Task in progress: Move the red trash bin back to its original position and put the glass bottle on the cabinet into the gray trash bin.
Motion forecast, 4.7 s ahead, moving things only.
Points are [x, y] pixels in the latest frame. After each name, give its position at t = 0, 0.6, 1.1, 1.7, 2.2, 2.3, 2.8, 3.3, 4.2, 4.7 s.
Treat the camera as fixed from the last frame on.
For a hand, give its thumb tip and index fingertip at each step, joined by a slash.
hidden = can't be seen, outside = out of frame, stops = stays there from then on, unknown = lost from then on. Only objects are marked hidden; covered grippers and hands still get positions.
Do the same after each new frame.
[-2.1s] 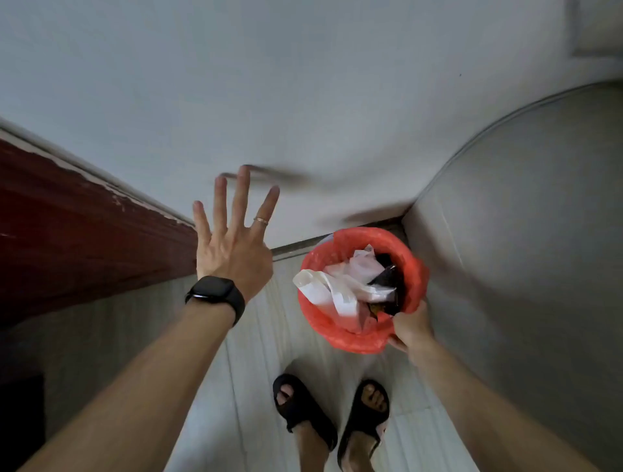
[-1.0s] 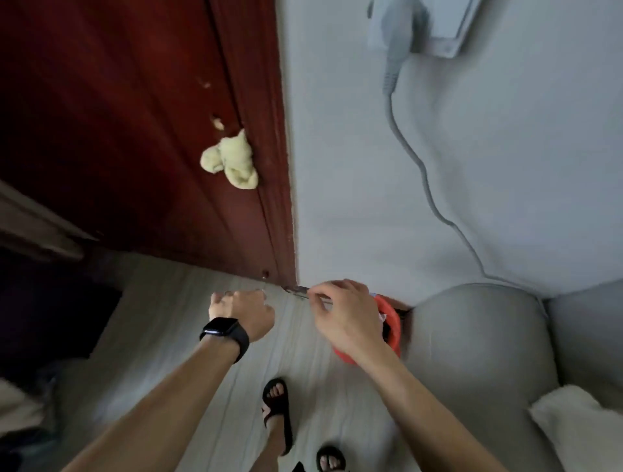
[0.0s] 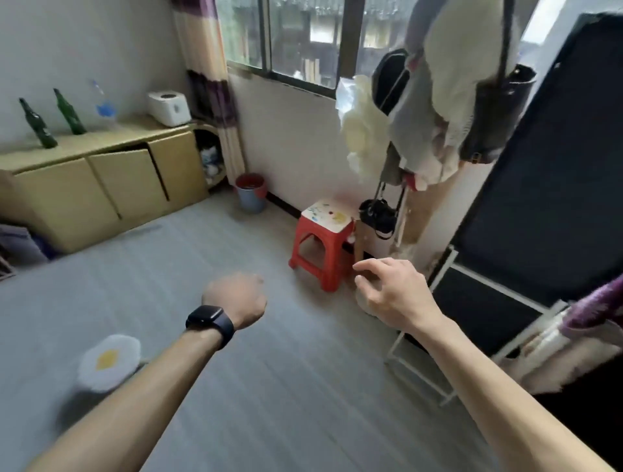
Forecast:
green glass bottle: [38, 126] [38, 126] [38, 126] [38, 126] [38, 126] [38, 126] [31, 128] [35, 126] [182, 131] [212, 151]
green glass bottle: [69, 113] [69, 113] [69, 113] [69, 113] [69, 113] [69, 113] [58, 116] [83, 127] [205, 143] [229, 159]
left hand: [261, 292]/[263, 278] [106, 172]/[110, 165] [44, 98]/[43, 99] [24, 66]/[24, 64] [10, 75]/[7, 75] [9, 82]/[4, 80] [19, 104]/[17, 109] [33, 104]/[33, 107] [171, 115]/[169, 118] [205, 138]/[205, 139]
right hand: [357, 278]/[353, 269] [182, 154]/[181, 151] [115, 82]/[113, 81] [73, 47]/[77, 53] [59, 71]/[60, 70] [55, 78]/[57, 76] [36, 88]/[44, 90] [69, 104]/[79, 108] [195, 118]/[189, 124] [224, 138]/[221, 140]

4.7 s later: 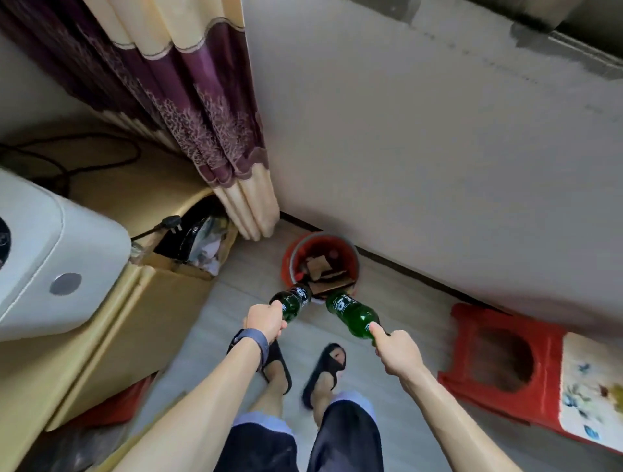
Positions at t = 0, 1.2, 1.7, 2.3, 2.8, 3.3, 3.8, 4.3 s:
green glass bottle: [290, 301] [305, 274] [306, 274] hidden hidden hidden hidden hidden
green glass bottle: [353, 314] [330, 260] [330, 274] hidden hidden hidden hidden hidden
left hand: [276, 305]/[284, 314] [303, 273]/[302, 284] [307, 275]/[303, 284] [301, 298]/[302, 276] [285, 299]/[285, 291] [172, 403]/[182, 370] outside outside
right hand: [370, 323]/[377, 349] [334, 257]/[339, 255] [337, 270]/[341, 266] [323, 288]/[326, 269] [320, 303]/[320, 283] [210, 405]/[209, 368] outside outside

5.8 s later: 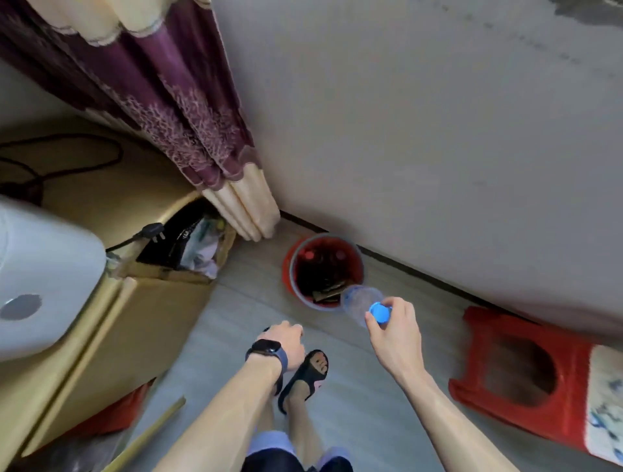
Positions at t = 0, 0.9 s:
clear plastic bottle with blue cap: [364, 306] [346, 272]
left hand: [301, 341]/[298, 334] [302, 306]/[299, 277]
right hand: [370, 315]/[381, 308] [347, 278]/[349, 268]

